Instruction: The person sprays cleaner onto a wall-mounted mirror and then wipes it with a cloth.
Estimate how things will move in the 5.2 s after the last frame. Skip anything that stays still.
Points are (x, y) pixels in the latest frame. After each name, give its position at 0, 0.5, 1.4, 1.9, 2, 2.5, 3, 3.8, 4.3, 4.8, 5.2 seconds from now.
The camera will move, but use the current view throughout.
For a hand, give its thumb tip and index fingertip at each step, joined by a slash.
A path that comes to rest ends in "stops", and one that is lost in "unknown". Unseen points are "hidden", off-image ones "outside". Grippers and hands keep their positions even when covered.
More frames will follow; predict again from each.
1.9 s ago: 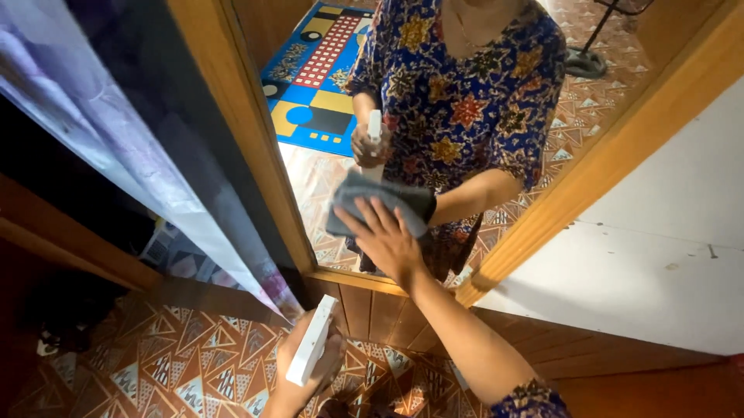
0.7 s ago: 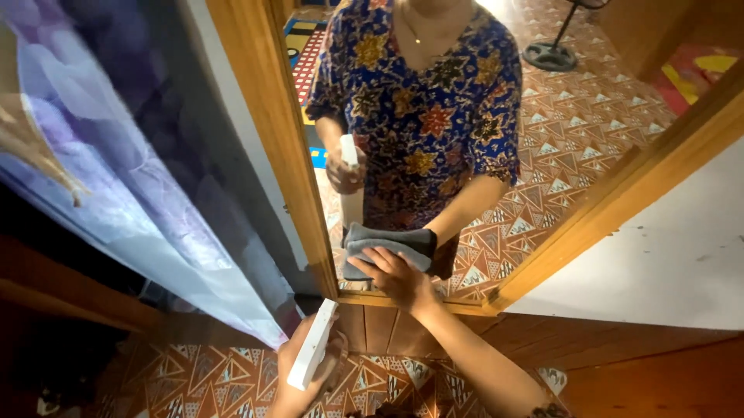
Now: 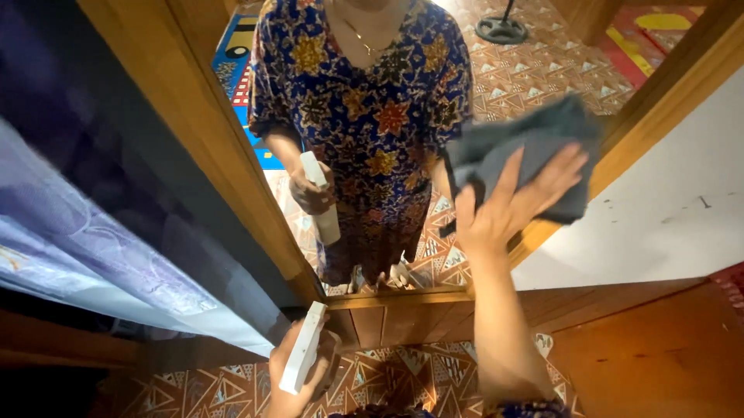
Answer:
gray cleaning cloth: (525, 170) (458, 268) (412, 273) (481, 163) (434, 172) (413, 258) (422, 127) (465, 147) (483, 223) (457, 250) (386, 215)
right hand: (463, 190)/(512, 152) (425, 281)/(452, 262) (394, 291)/(382, 276) (425, 190)/(472, 152) (375, 203)/(402, 163) (386, 276)/(372, 262) (361, 173)/(382, 119) (407, 201)/(416, 152) (439, 246)/(471, 216) (419, 261)/(444, 240) (345, 240)/(353, 217)

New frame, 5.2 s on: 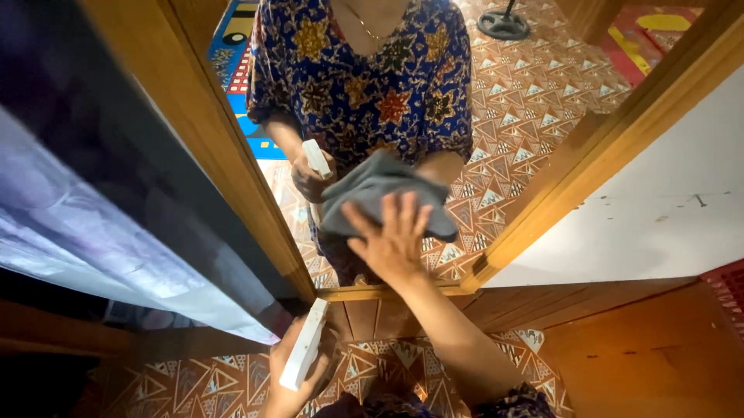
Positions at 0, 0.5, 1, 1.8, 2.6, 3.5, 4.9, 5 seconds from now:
gray cleaning cloth: (387, 207) (408, 270) (478, 218) (385, 295) (435, 279) (418, 228) outside (491, 32)
left hand: (324, 353)/(316, 315) (331, 356)/(322, 315) (328, 357)/(316, 319) (317, 361)/(311, 323) (319, 350)/(309, 311) (329, 342)/(319, 306) stops
right hand: (345, 232)/(353, 208) (396, 279)/(385, 265) (433, 239)/(464, 208) (366, 316)/(355, 296) (411, 300)/(414, 278) (379, 246)/(376, 238) (492, 11)/outside (417, 100)/(421, 14)

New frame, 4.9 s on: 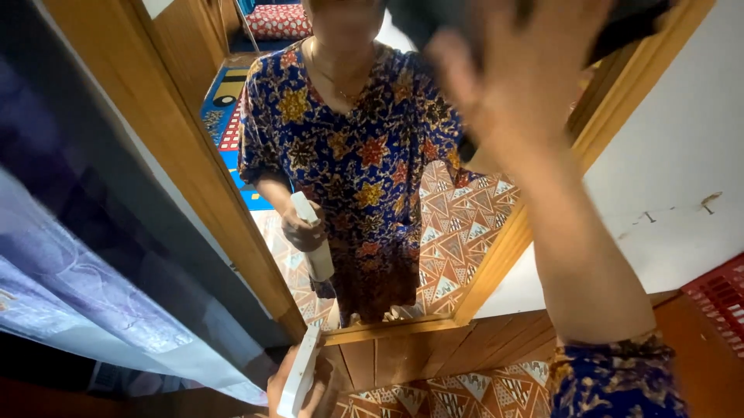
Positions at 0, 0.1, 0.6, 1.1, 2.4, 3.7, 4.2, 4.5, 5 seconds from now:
gray cleaning cloth: (511, 23) (433, 85) (304, 105) (525, 6) (393, 116) (332, 222) (415, 210) (494, 178) (430, 289)
white spray bottle: (301, 375) (301, 377) (306, 371) (300, 375) (305, 394) (264, 390) (278, 382) (286, 383) (295, 380)
left hand: (321, 377)/(312, 341) (321, 378)/(313, 343) (325, 373)/(318, 337) (325, 376)/(316, 345) (328, 390)/(314, 359) (287, 392)/(278, 352) (296, 389)/(287, 348) (305, 389)/(292, 349) (316, 383)/(308, 347)
right hand: (429, 71)/outside (379, 143)/(375, 75) (293, 174)/(235, 127) (487, 14)/outside (346, 163)/(353, 108) (298, 258)/(280, 238) (369, 244)/(370, 220) (448, 204)/(484, 164) (403, 302)/(420, 283)

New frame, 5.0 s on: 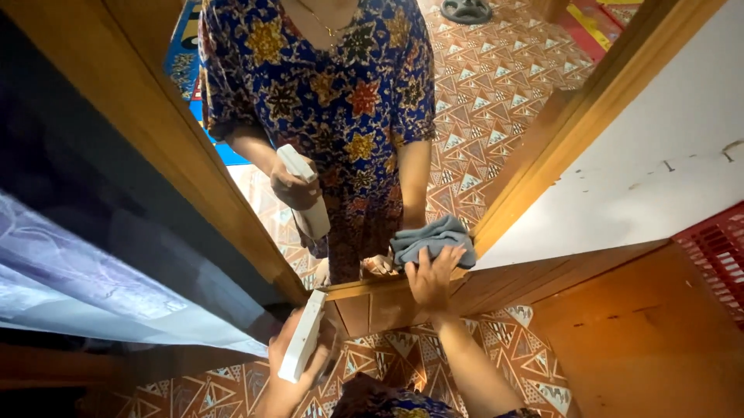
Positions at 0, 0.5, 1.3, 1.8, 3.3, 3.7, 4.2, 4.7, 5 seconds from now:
gray cleaning cloth: (434, 247) (421, 185) (425, 213) (434, 233) (402, 198) (357, 241) (411, 196) (446, 224) (431, 254)
left hand: (324, 342)/(315, 308) (320, 343)/(307, 309) (318, 352)/(305, 313) (320, 348)/(308, 312) (318, 346)/(306, 309) (319, 347)/(304, 311) (318, 354)/(305, 317) (319, 358)/(307, 320) (324, 358)/(310, 319)
right hand: (407, 261)/(424, 242) (381, 205)/(403, 175) (391, 238)/(401, 211) (403, 248)/(417, 228) (364, 223)/(377, 200) (332, 249)/(322, 255) (371, 227)/(365, 189) (414, 237)/(438, 217) (404, 267)/(424, 249)

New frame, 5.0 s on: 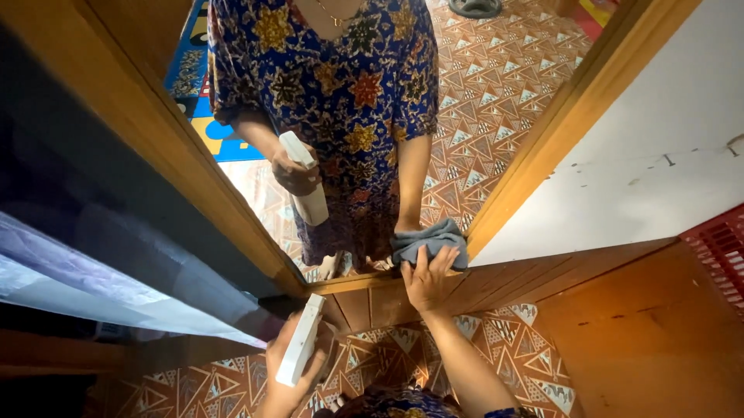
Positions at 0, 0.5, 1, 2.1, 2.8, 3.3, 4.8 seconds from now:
gray cleaning cloth: (431, 250) (479, 152) (433, 239) (401, 236) (431, 224) (438, 221) (507, 118)
white spray bottle: (302, 345) (299, 347) (305, 339) (305, 329) (343, 216) (331, 241) (304, 301)
left hand: (321, 350)/(307, 311) (319, 352)/(312, 313) (326, 346)/(319, 306) (325, 334)/(317, 297) (370, 218)/(368, 183) (360, 239)/(352, 202) (321, 304)/(321, 266)
right hand: (404, 263)/(424, 244) (430, 173)/(473, 136) (403, 251)/(416, 233) (383, 254)/(378, 233) (399, 241)/(410, 221) (403, 237)/(417, 216) (450, 139)/(500, 84)

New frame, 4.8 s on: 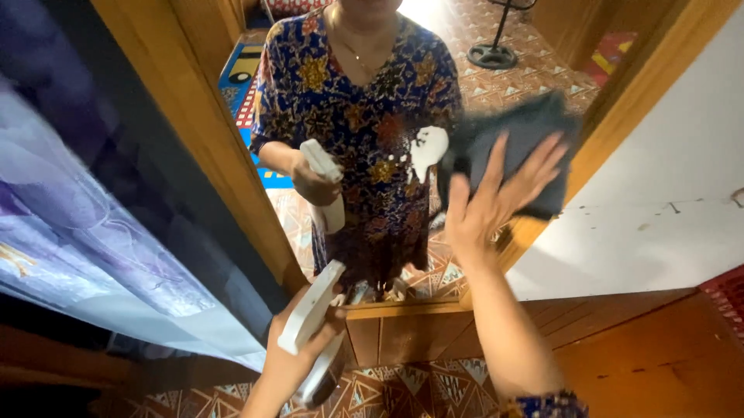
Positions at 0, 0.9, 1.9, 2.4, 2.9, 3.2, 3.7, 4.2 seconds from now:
gray cleaning cloth: (511, 163) (519, 123) (483, 160) (449, 263) (489, 186) (420, 188) (477, 190) (375, 230)
white spray bottle: (314, 323) (299, 341) (299, 344) (301, 349) (303, 348) (303, 348) stops
left hand: (330, 326)/(332, 290) (323, 337)/(312, 307) (324, 342)/(321, 311) (327, 346)/(320, 314) (328, 346)/(323, 313) (327, 349)/(320, 315) (326, 345)/(319, 314) (322, 344)/(316, 309)
right hand: (459, 178)/(505, 132) (463, 143)/(500, 100) (433, 205)/(435, 169) (416, 273)/(434, 257) (441, 199)/(481, 170) (374, 222)/(381, 187) (426, 217)/(454, 184) (355, 243)/(337, 245)

